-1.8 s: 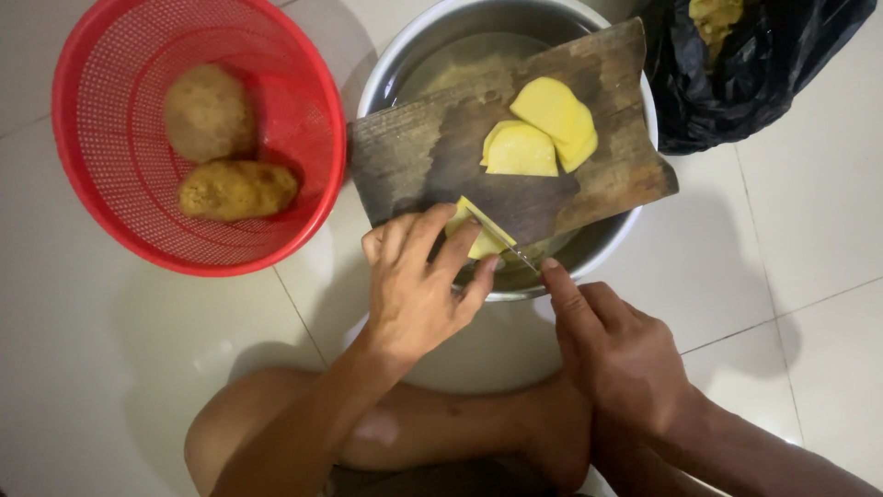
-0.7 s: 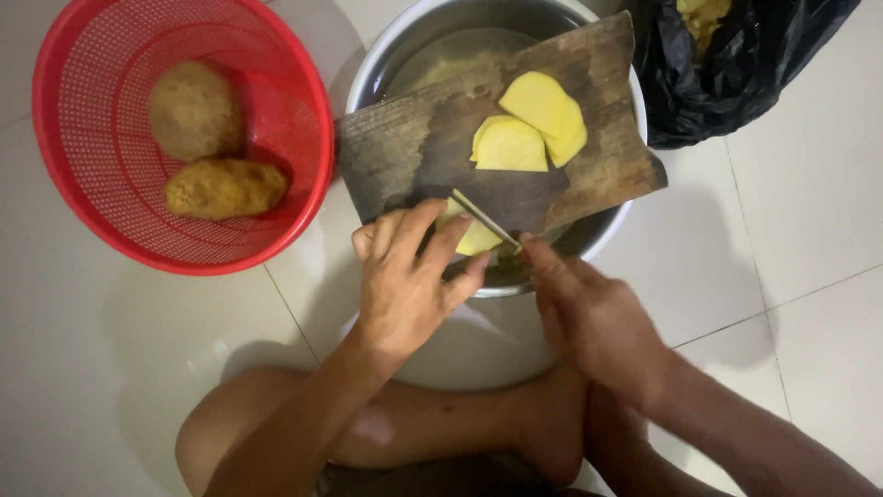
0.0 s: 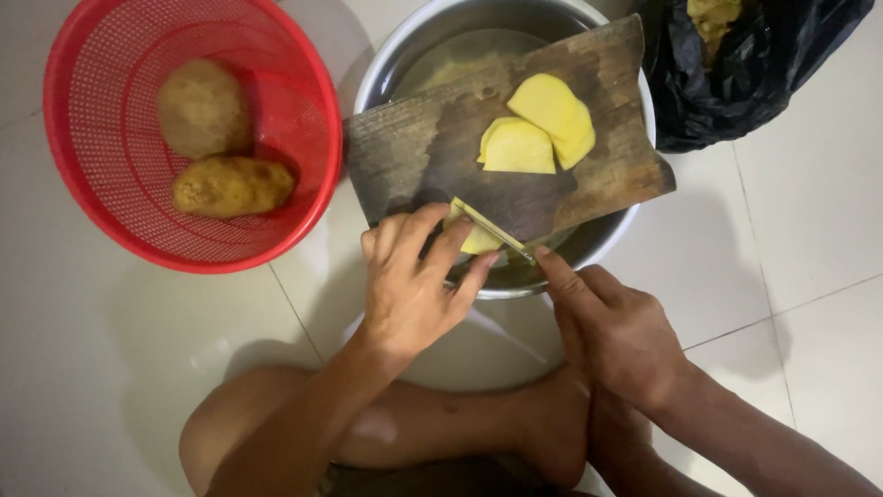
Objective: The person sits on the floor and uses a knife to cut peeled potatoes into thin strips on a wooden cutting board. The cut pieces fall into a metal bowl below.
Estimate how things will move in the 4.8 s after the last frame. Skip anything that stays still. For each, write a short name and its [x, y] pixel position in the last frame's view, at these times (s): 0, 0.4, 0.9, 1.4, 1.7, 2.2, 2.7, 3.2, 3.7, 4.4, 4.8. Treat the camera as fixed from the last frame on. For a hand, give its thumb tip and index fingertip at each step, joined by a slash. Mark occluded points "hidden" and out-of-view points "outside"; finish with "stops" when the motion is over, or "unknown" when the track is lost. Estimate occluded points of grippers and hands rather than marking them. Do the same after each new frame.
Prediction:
small knife with red and white handle: [524, 253] [514, 248] [527, 235] [531, 235] [549, 244] [529, 263] [519, 257] [513, 247] [520, 247] [522, 266] [519, 267]
left hand: [496, 251]/[471, 222] [492, 250]/[471, 225] [490, 250]/[467, 225] [483, 252]/[483, 208] [486, 253]/[473, 204] [486, 254]/[471, 232] [487, 252]/[470, 231] [485, 251]/[469, 232] [484, 256]/[484, 221] [482, 256]/[468, 237] [481, 253]/[467, 240]
right hand: [571, 294]/[547, 256] [563, 293]/[537, 248] [558, 269]/[544, 225] [588, 254]/[545, 238] [579, 280]/[568, 240] [560, 295]/[550, 262] [563, 292]/[537, 255] [539, 284]/[527, 240] [572, 285]/[541, 251] [559, 295]/[537, 263] [560, 297]/[540, 267]

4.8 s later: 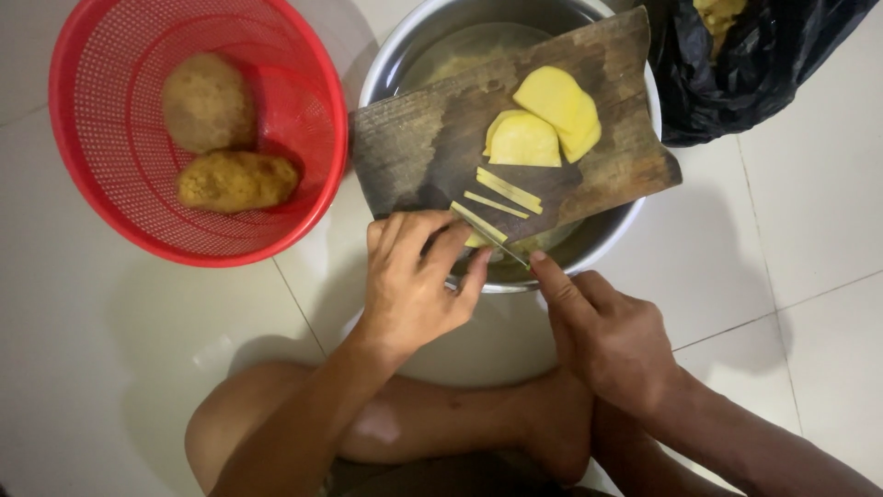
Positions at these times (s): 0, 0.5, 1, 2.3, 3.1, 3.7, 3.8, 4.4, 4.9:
small knife with red and white handle: [521, 261] [509, 249] [524, 237] [524, 266] [508, 253] [525, 242] [527, 244] [527, 267] [509, 255]
left hand: [484, 247]/[470, 233] [482, 245]/[471, 231] [483, 253]/[487, 220] [480, 245]/[468, 242] [479, 245]/[467, 241] [471, 253]/[487, 226] [471, 249]/[488, 215] [478, 246]/[473, 244] [475, 241]/[470, 246]
right hand: [562, 292]/[542, 261] [552, 277]/[526, 244] [569, 272]/[541, 235] [576, 297]/[545, 268] [558, 284]/[525, 249] [571, 275]/[542, 247] [572, 273]/[543, 245] [561, 299]/[539, 262] [567, 289]/[529, 250]

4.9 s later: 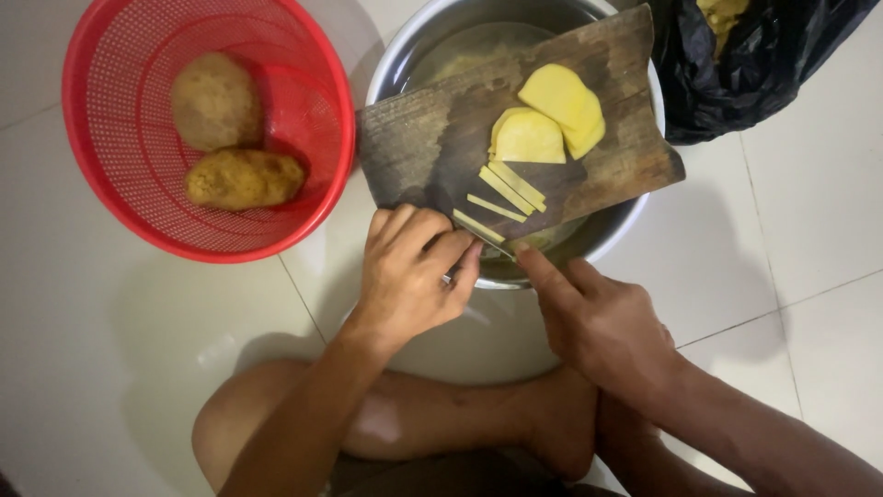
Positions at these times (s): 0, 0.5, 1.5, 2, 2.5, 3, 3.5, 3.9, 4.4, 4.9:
small knife with red and white handle: [508, 254] [530, 233] [526, 266] [524, 269] [523, 271] [524, 269] [523, 269] [522, 256] [526, 256] [562, 278]
left hand: [474, 240]/[469, 245] [474, 246]/[477, 229] [465, 246]/[468, 251] [461, 242]/[466, 249] [464, 246]/[469, 250] [463, 248]/[468, 250] [462, 243]/[462, 255] [465, 247]/[470, 249] [468, 255]/[477, 234] [457, 254]/[462, 256]
right hand: [566, 288]/[528, 249] [561, 266]/[544, 229] [558, 297]/[540, 256] [560, 299]/[536, 262] [562, 300]/[536, 261] [565, 299]/[538, 262] [561, 297]/[542, 266] [549, 289]/[532, 246] [580, 291]/[549, 256] [595, 319]/[588, 279]

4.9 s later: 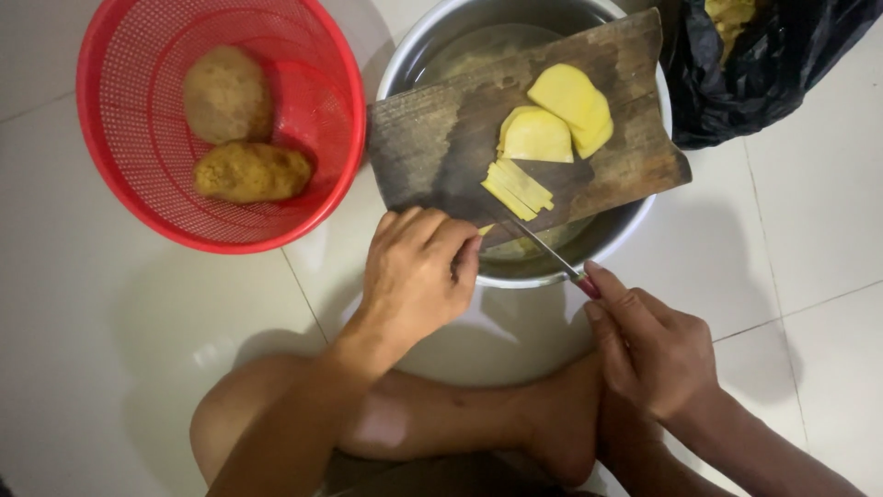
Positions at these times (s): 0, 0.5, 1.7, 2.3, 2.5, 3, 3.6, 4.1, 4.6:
small knife with red and white handle: [568, 269] [553, 278] [545, 279] [544, 284] stops
right hand: [600, 310]/[594, 270] [586, 314]/[577, 277] [581, 318]/[567, 277] [578, 322]/[568, 285] [581, 325]/[568, 285] [577, 328]/[566, 290] [578, 322]/[566, 285] stops

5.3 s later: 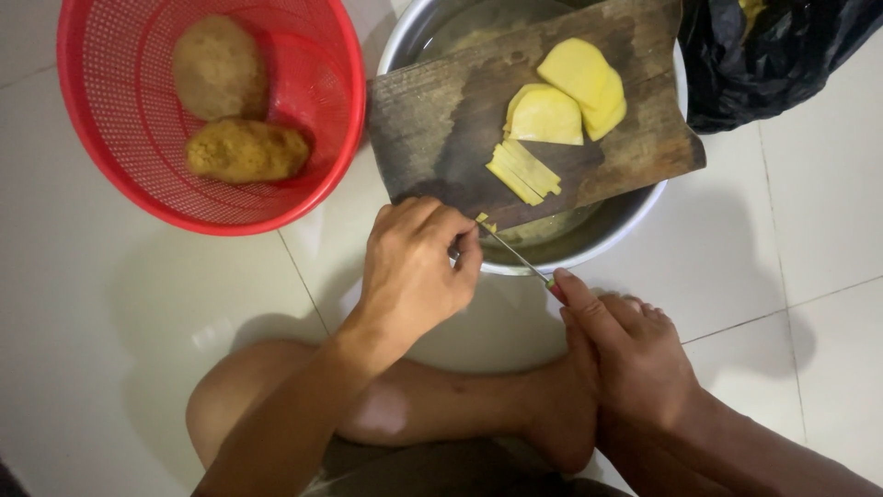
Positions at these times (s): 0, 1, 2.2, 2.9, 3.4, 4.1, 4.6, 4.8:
small knife with red and white handle: [542, 277] [563, 275] [598, 275] [612, 273] [596, 264] [582, 265] [566, 264] [572, 270]
peeled potato slice: [477, 221] [480, 226] hidden hidden [499, 216] stops
left hand: [463, 233]/[463, 242] [462, 237]/[472, 230] [492, 237]/[497, 238] [495, 242]/[515, 234] [486, 228]/[504, 182] [485, 233]/[496, 221] stops
right hand: [577, 314]/[566, 277] [606, 318]/[586, 279] [646, 305]/[624, 272] [651, 311]/[640, 272] [637, 294]/[617, 263] [622, 315]/[611, 266] [600, 308]/[588, 266] [611, 316]/[597, 272]

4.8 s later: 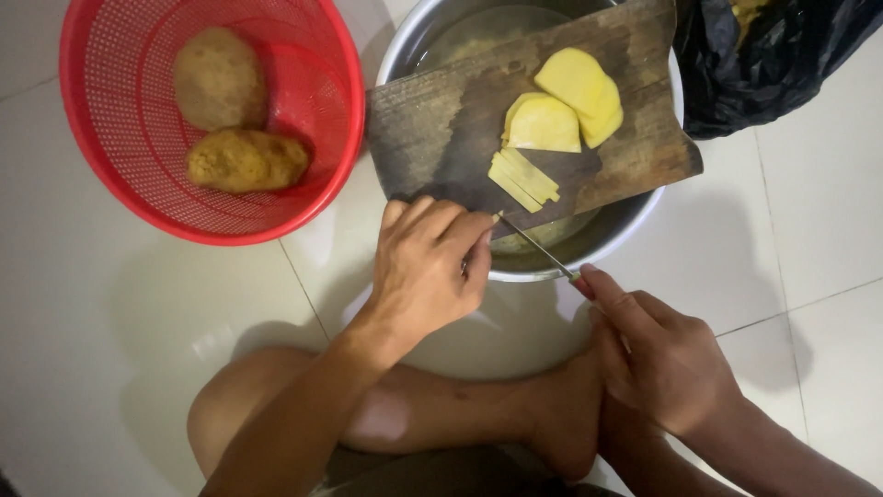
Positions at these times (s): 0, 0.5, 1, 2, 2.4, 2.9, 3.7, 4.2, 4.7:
left hand: [477, 236]/[490, 227] [476, 235]/[484, 236] [479, 236]/[485, 234] [476, 232]/[483, 237] [470, 243]/[483, 236] [469, 244]/[478, 245] [478, 234]/[478, 243] [474, 240]/[482, 233] [475, 237]/[475, 244]

